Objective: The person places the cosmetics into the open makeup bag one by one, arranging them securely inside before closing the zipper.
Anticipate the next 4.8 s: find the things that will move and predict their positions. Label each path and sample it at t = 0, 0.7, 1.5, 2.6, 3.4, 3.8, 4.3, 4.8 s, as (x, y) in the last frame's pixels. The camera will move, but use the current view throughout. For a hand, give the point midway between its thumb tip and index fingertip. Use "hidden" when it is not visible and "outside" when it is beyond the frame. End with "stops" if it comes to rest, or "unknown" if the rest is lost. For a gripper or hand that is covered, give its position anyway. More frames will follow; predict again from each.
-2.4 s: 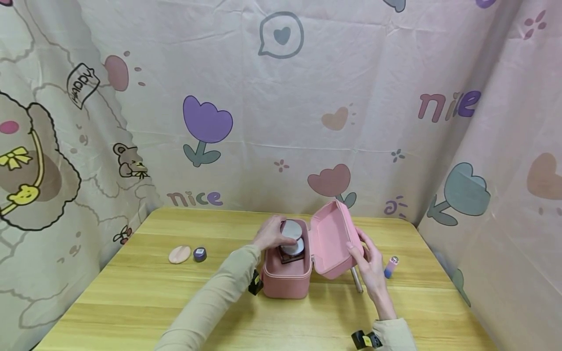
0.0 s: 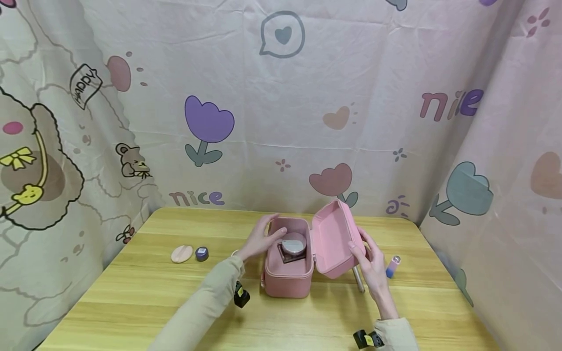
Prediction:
small round peach compact: (235, 253) (235, 253) (235, 253) (241, 255) (241, 252) (243, 248) (250, 245) (259, 242)
left hand: (276, 224) (255, 229) (239, 248) (239, 256) (239, 252) (244, 249) (252, 245) (262, 243)

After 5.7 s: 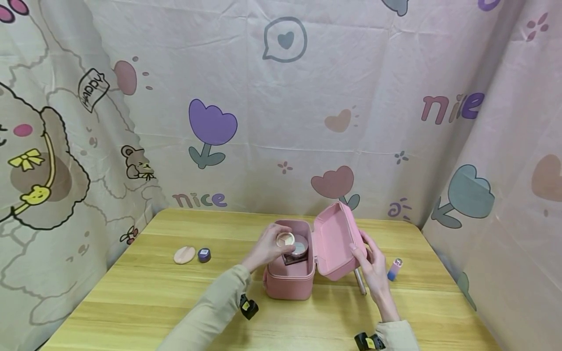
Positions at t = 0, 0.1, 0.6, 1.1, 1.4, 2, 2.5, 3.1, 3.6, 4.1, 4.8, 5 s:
small round peach compact: (284, 240) (288, 241) (298, 248) (300, 257) (301, 259) (301, 266) stops
left hand: (288, 243) (290, 244) (297, 252) (300, 258) (300, 262) (299, 263) (302, 258) (286, 244) (230, 221) (188, 222) (199, 253) (200, 255)

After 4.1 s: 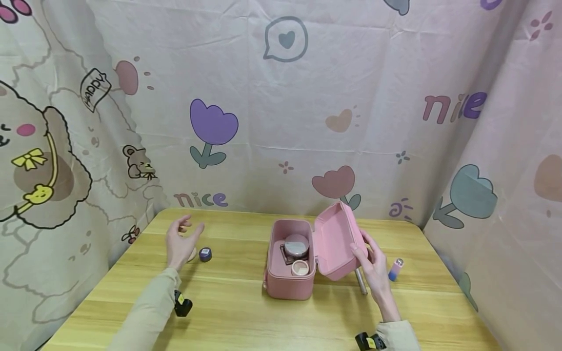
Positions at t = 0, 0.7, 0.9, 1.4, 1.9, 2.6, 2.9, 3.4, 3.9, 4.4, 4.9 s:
small dark purple jar: (205, 254) (205, 254) (205, 252) (205, 252) (212, 244) (227, 236) (237, 235) (253, 234) (273, 236) (292, 243) (302, 252)
left hand: (189, 222) (200, 253) (201, 255) (199, 255) (206, 246) (222, 236) (233, 236) (250, 236) (270, 239) (290, 247) (300, 257)

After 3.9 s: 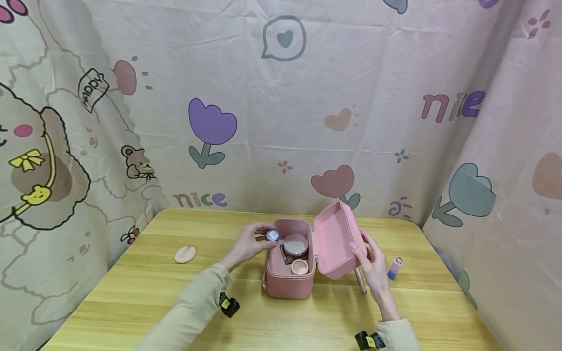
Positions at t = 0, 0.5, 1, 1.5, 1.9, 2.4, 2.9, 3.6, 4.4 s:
small dark purple jar: (272, 236) (292, 243) (301, 252) (302, 256) (304, 260) stops
left hand: (269, 239) (289, 247) (299, 256) (300, 261) (301, 260) (300, 257) (276, 238) (214, 227) (180, 250)

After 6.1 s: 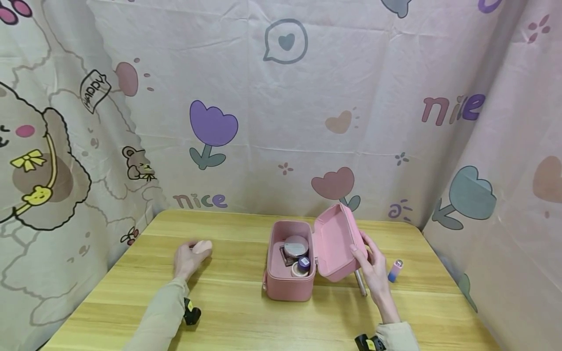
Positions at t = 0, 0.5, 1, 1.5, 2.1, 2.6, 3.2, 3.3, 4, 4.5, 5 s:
round peach powder puff: (202, 247) (225, 240) (249, 232) (266, 228) (284, 228) (294, 227) (301, 231) (292, 245) stops
left hand: (195, 248) (220, 242) (244, 234) (263, 231) (280, 230) (288, 228) (294, 232) (294, 231) (285, 224) (274, 221) (273, 222)

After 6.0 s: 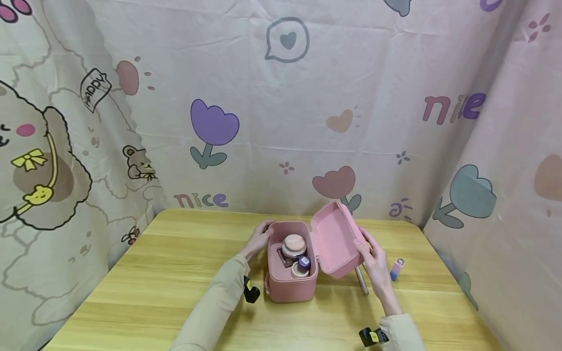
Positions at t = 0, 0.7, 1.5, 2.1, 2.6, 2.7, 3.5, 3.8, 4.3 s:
left hand: (268, 226) (261, 231) (256, 239) (255, 245) (255, 247) (255, 246) (260, 234) (258, 236) (256, 240)
right hand: (355, 236) (353, 229) (351, 218) (345, 212) (351, 219) (348, 231) (318, 269) (319, 266) (321, 263)

